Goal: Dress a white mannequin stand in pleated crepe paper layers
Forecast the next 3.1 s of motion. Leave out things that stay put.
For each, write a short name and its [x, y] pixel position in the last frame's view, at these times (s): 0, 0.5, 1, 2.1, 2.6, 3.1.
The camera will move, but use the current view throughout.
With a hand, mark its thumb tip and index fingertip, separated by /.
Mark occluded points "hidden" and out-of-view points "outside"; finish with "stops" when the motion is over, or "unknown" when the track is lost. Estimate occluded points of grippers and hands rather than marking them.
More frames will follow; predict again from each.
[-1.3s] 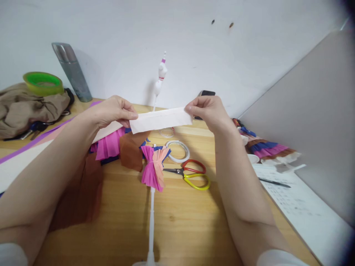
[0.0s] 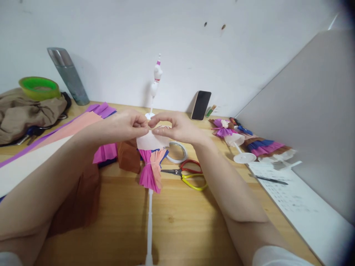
cream crepe paper strip: [155, 140] [157, 143] [156, 140] [160, 111] [145, 118] [140, 121]
left hand: [145, 134]/[140, 138] [145, 133]/[137, 135] [141, 131]/[134, 134] [138, 96]/[137, 107] [154, 115]/[152, 114] [144, 109]/[144, 107]
right hand: [152, 132]/[150, 131] [155, 136]/[155, 133] [158, 136]/[160, 135] [164, 109]/[166, 111] [150, 117]/[152, 117] [190, 172]/[178, 165]

